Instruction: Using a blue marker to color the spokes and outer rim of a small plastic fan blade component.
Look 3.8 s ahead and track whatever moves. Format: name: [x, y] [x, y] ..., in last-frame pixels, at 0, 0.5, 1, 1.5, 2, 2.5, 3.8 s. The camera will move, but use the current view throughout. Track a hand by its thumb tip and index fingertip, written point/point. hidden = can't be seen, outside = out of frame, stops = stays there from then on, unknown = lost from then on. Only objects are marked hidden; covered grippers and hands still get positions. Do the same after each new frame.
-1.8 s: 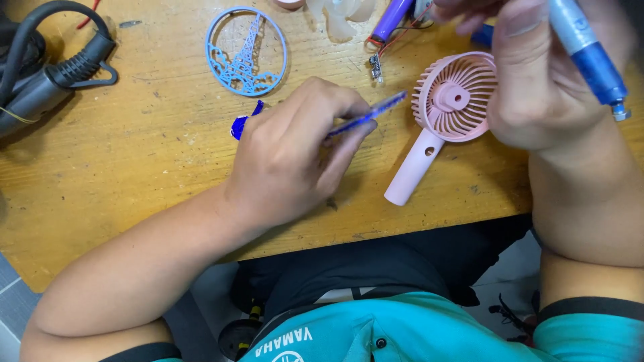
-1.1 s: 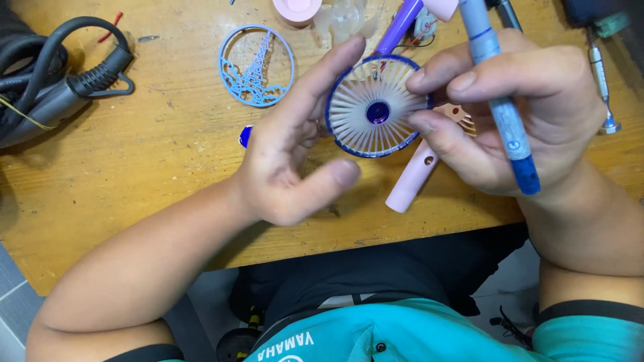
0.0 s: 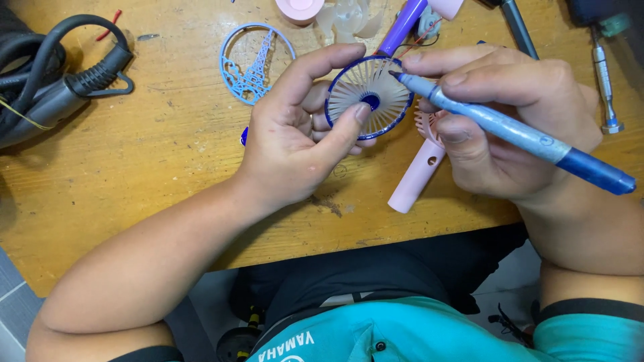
round fan grille with blue rim: [369, 99] [378, 92] [380, 92] [378, 78] [382, 79] stops
blue marker pen: [513, 132] [509, 122] [545, 87] [545, 97] [532, 106] [548, 83] [510, 101]
left hand: [366, 113]/[360, 54] [359, 121]/[366, 41] [353, 112]/[366, 41] [335, 86]/[354, 30] [342, 90]/[358, 32] [343, 92]/[356, 37] [347, 95]/[360, 38]
right hand: [454, 125]/[447, 90] [454, 116]/[450, 81] [491, 83]/[486, 47] [483, 95]/[489, 46] [464, 97]/[467, 61] [484, 81]/[502, 35] [441, 95]/[447, 64]

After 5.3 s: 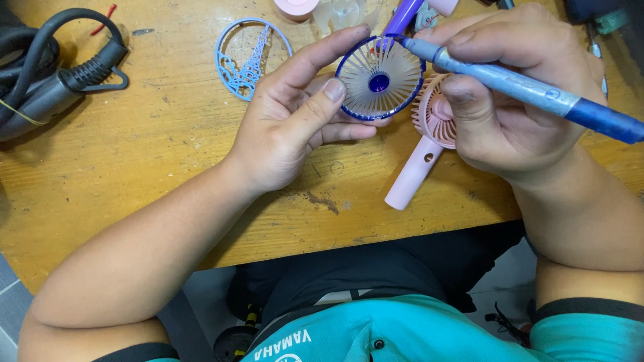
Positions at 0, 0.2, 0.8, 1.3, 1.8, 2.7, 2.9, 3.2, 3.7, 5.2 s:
blue marker pen: [523, 87] [531, 87] [538, 84] [524, 93] [497, 98] [484, 102] [485, 100] [488, 99] [490, 104] [493, 109]
left hand: [344, 90]/[357, 35] [343, 90]/[356, 35] [337, 84]/[346, 26] [338, 84]/[348, 26] [341, 87]/[352, 28] stops
right hand: [455, 81]/[459, 43] [461, 78]/[468, 38] [468, 73]/[484, 32] [459, 83]/[466, 39] [439, 93]/[445, 58] [427, 97]/[436, 63] [423, 96]/[431, 57] [424, 97]/[432, 57] [429, 98]/[435, 64] [425, 106]/[434, 73]

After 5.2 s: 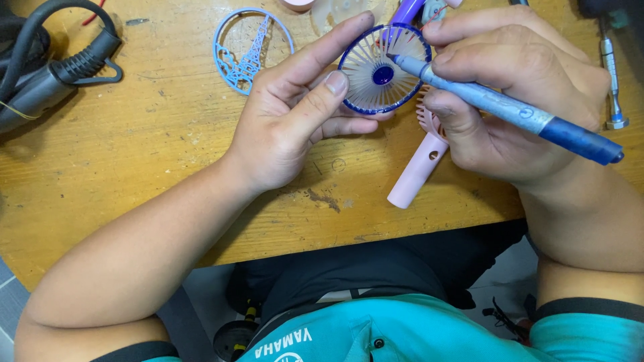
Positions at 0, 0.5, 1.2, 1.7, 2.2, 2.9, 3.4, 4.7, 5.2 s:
round fan grille with blue rim: [383, 69] [383, 70] [383, 70] [376, 59] [369, 60] [361, 61] [362, 52] stops
blue marker pen: [505, 107] [503, 108] [502, 113] [501, 69] [490, 72] [508, 109] [480, 114] [470, 114] [471, 115]
left hand: [344, 84]/[360, 24] [345, 84]/[359, 23] [345, 83]/[359, 22] [337, 75]/[347, 10] [350, 80]/[339, 3] [350, 77]/[334, 7] stops
right hand: [434, 103]/[443, 68] [430, 102]/[439, 73] [425, 105]/[434, 75] [454, 56]/[462, 30] [443, 64]/[451, 28] [451, 110]/[441, 65] [417, 104]/[424, 85] [405, 110]/[416, 84] [405, 108]/[418, 87]

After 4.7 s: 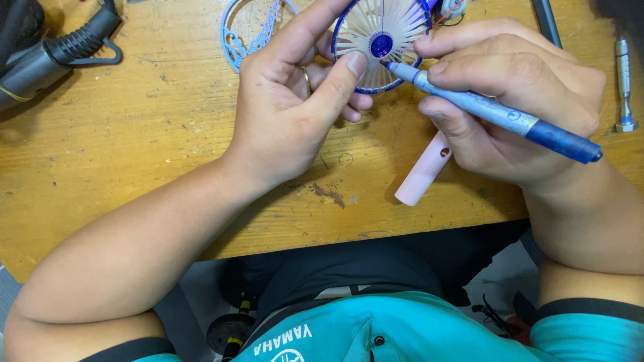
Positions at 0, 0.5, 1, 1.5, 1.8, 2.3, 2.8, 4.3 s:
round fan grille with blue rim: [381, 42] [381, 43] [381, 43] [380, 43] [380, 44] [380, 44] [381, 43] [385, 68]
blue marker pen: [492, 110] [493, 111] [493, 112] [493, 116] [492, 118] [491, 122] [492, 123] [544, 87]
left hand: [360, 63]/outside [360, 61]/outside [358, 62]/outside [356, 61]/outside [356, 61]/outside [356, 61]/outside [357, 61]/outside [386, 102]/[368, 28]
right hand: [424, 103]/[436, 77] [424, 101]/[437, 79] [423, 105]/[436, 79] [422, 107]/[436, 85] [421, 108]/[433, 86] [419, 115]/[431, 91] [422, 119]/[430, 98] [478, 75]/[496, 33]

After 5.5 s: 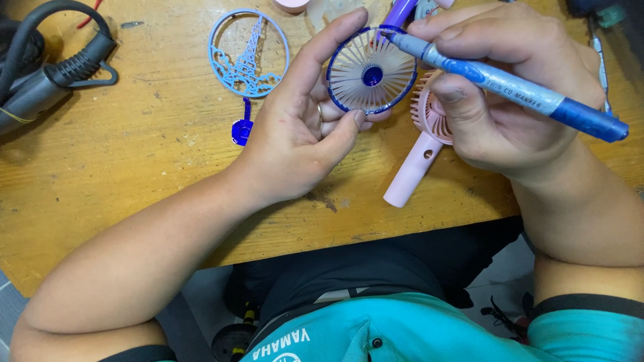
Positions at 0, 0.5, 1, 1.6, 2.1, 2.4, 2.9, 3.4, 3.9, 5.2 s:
round fan grille with blue rim: [372, 71] [372, 72] [373, 72] [374, 72] [373, 72] [374, 73] [373, 72] [373, 71] [372, 72] [354, 52]
blue marker pen: [505, 83] [495, 88] [491, 90] [495, 90] [496, 88] [496, 92] [496, 93] [495, 96] [493, 101] [493, 106]
left hand: [364, 113]/[356, 20] [365, 112]/[358, 21] [366, 113]/[360, 22] [367, 112]/[360, 21] [365, 113]/[360, 22] [365, 113]/[359, 22] [366, 113]/[360, 22] [366, 112]/[359, 23] [365, 111]/[358, 22] [337, 85]/[318, 5]
right hand: [443, 77]/[451, 37] [435, 82]/[440, 48] [434, 86]/[436, 51] [434, 82]/[438, 52] [435, 82]/[438, 48] [435, 83]/[437, 53] [432, 83]/[435, 56] [429, 84]/[431, 59] [424, 92]/[428, 65] [455, 105]/[451, 58]

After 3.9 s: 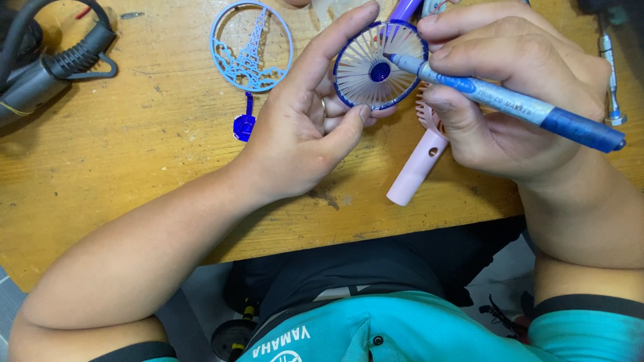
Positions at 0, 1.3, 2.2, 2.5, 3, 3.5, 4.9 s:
round fan grille with blue rim: [380, 66] [362, 46] [370, 51] stops
blue marker pen: [506, 99] [508, 103] [496, 121] [490, 123] [486, 119] [485, 118] [479, 118]
left hand: [372, 107]/[367, 14] [343, 80]/outside [355, 87]/outside [355, 86]/[337, 1] stops
right hand: [435, 88]/[439, 61] [468, 102]/[464, 53] [433, 106]/[438, 85] [433, 114]/[436, 84] [426, 109]/[431, 83] [424, 109]/[431, 80] [422, 113]/[424, 80]

